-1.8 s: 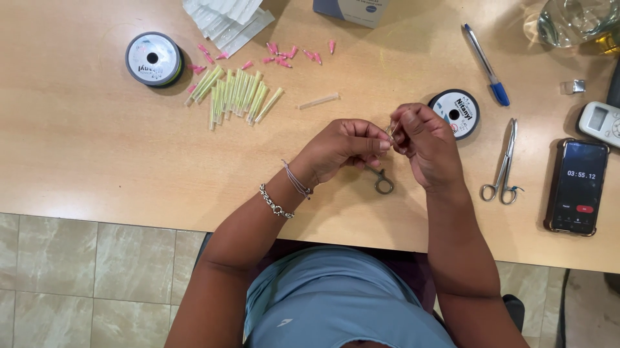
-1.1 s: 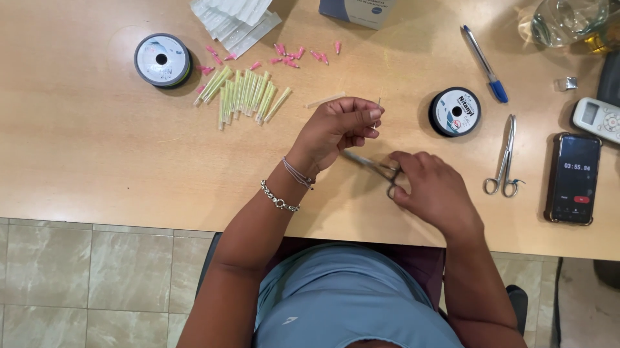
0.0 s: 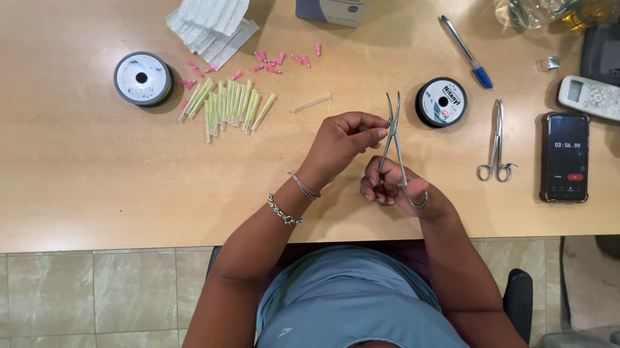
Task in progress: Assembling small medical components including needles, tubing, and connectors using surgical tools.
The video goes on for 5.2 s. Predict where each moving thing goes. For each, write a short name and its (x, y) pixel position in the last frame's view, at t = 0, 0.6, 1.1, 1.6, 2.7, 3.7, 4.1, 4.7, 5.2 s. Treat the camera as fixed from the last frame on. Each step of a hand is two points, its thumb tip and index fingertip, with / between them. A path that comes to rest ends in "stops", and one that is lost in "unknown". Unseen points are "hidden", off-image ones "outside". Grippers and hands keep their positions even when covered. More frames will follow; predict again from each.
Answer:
left hand: (387, 133)/(386, 124) (386, 136)/(389, 125) (384, 134)/(387, 123) (378, 125)/(382, 116) (378, 130)/(383, 123) (378, 130)/(381, 122) (380, 132)/(383, 125) (378, 132)/(382, 125) (374, 125)/(378, 114)
right hand: (434, 187)/(371, 182) (437, 189)/(379, 188) (422, 183)/(389, 192) (437, 180)/(373, 189) (432, 172)/(380, 191) (434, 174)/(373, 190) (430, 172)/(372, 190) (418, 173)/(377, 192) (424, 175)/(372, 187)

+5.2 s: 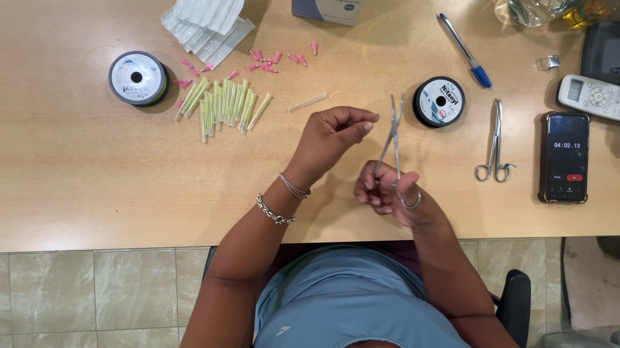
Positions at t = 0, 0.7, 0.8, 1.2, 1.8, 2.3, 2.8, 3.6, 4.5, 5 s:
curved steel forceps: (392, 147) (390, 162) (391, 162) (389, 163) (390, 164) (391, 167) (390, 168) (391, 167) (393, 170) (387, 186)
thin needle with yellow thread: (375, 119) (373, 125) (372, 123) (375, 127) (374, 130) (374, 132) (374, 133) (372, 134) (373, 137) (338, 105)
left hand: (370, 125)/(374, 114) (368, 133)/(373, 120) (367, 130)/(372, 118) (371, 133)/(374, 123) (371, 137)/(375, 127) (372, 138)/(376, 129) (372, 137)/(376, 129) (370, 140)/(376, 128) (371, 142)/(377, 130) (338, 113)/(347, 93)
right hand: (420, 175)/(368, 187) (391, 211)/(390, 207) (394, 211)/(390, 207) (388, 211)/(390, 209) (381, 208)/(394, 211) (383, 212)/(394, 212) (376, 208)/(394, 210) (380, 210)/(395, 211) (381, 214)/(398, 215) (388, 240)/(397, 197)

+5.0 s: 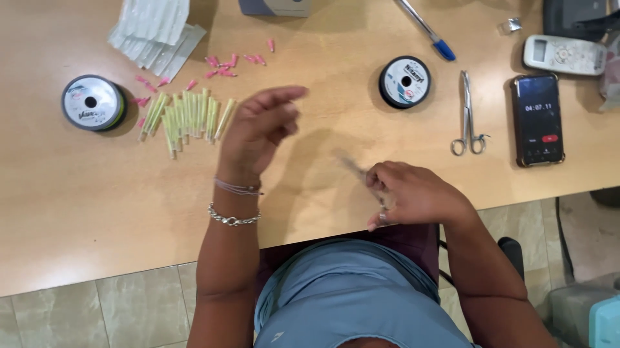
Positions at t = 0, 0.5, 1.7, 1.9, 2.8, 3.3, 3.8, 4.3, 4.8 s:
curved steel forceps: (362, 176) (337, 175) stops
thin needle with yellow thread: (295, 102) (316, 109) (337, 112) (334, 109) (344, 132) (346, 121) (334, 101) (326, 99) (330, 97)
left hand: (296, 111)/(303, 89) (313, 111)/(316, 100) (335, 123)/(335, 121) (334, 119)/(336, 115) (342, 137)/(350, 111) (342, 133)/(351, 117) (329, 111)/(331, 90) (330, 117)/(331, 89) (326, 107)/(324, 82)
right hand: (370, 230)/(374, 186) (366, 191)/(364, 172) (345, 90)/(345, 100) (345, 88)/(346, 90) (357, 94)/(353, 96) (354, 94)/(355, 100) (343, 109)/(346, 112) (344, 100)/(346, 106) (342, 100)/(345, 109)

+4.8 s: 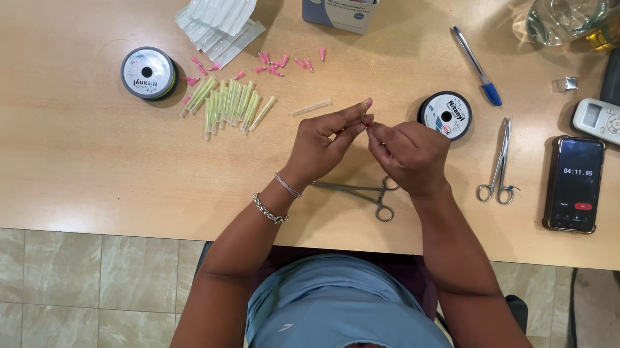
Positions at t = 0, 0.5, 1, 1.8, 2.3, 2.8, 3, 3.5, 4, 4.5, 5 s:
thin needle with yellow thread: (368, 118) (372, 121) (358, 138) (371, 136) (373, 129) (374, 129) (371, 130) (365, 131) (359, 133) (374, 126) (373, 128)
clear plastic needle cap: (312, 107) (312, 107) (312, 107) (312, 107) (312, 107) (312, 107) (312, 107) (312, 107) (312, 107) (318, 105) (357, 127)
left hand: (362, 127)/(366, 103) (358, 127)/(375, 114) (364, 147)/(372, 132) (368, 141)/(367, 121) (365, 130)/(368, 127) (359, 132)/(363, 132) (362, 141)/(360, 141) (355, 133)/(360, 132) (358, 136)/(358, 134) (320, 110)/(316, 98) (355, 129)/(366, 122)
right hand: (379, 124)/(380, 133) (375, 126)/(374, 131) (368, 139)/(359, 138) (373, 131)/(375, 130) (377, 125)/(380, 126) (365, 138)/(375, 119) (351, 148)/(354, 117) (360, 136)/(355, 120) (360, 132)/(362, 130) (379, 121)/(380, 122) (378, 125)/(380, 124)

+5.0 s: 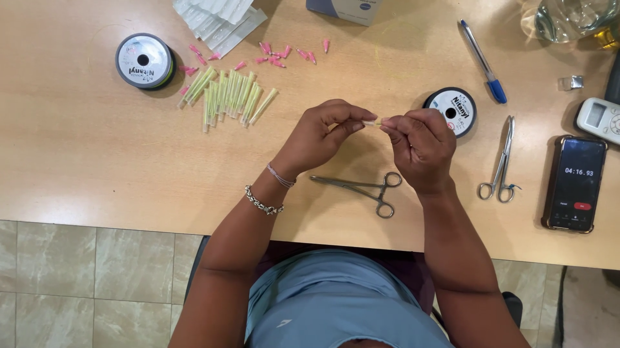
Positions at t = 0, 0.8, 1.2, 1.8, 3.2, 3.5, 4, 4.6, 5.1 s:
thin needle with yellow thread: (380, 123) (377, 126) (372, 128) (377, 118) (373, 138) (372, 140) (375, 139) (375, 134) hidden
clear plastic needle cap: (364, 122) (367, 126) (366, 129) (365, 120) (368, 136) stops
left hand: (361, 123)/(373, 117) (366, 125)/(376, 119) (364, 127)/(373, 122) (358, 119)/(376, 108) (370, 139)/(372, 136) (368, 139)/(367, 139) (370, 143)/(371, 139) (374, 139)/(374, 132) (370, 139)/(373, 131)
right hand: (385, 120)/(388, 119) (381, 123)/(384, 123) (373, 130)/(377, 121) (378, 132)/(395, 98) (371, 139)/(372, 131) (370, 144)/(376, 129) (375, 137)/(379, 134) (374, 135)/(379, 127) (375, 132)/(380, 129)

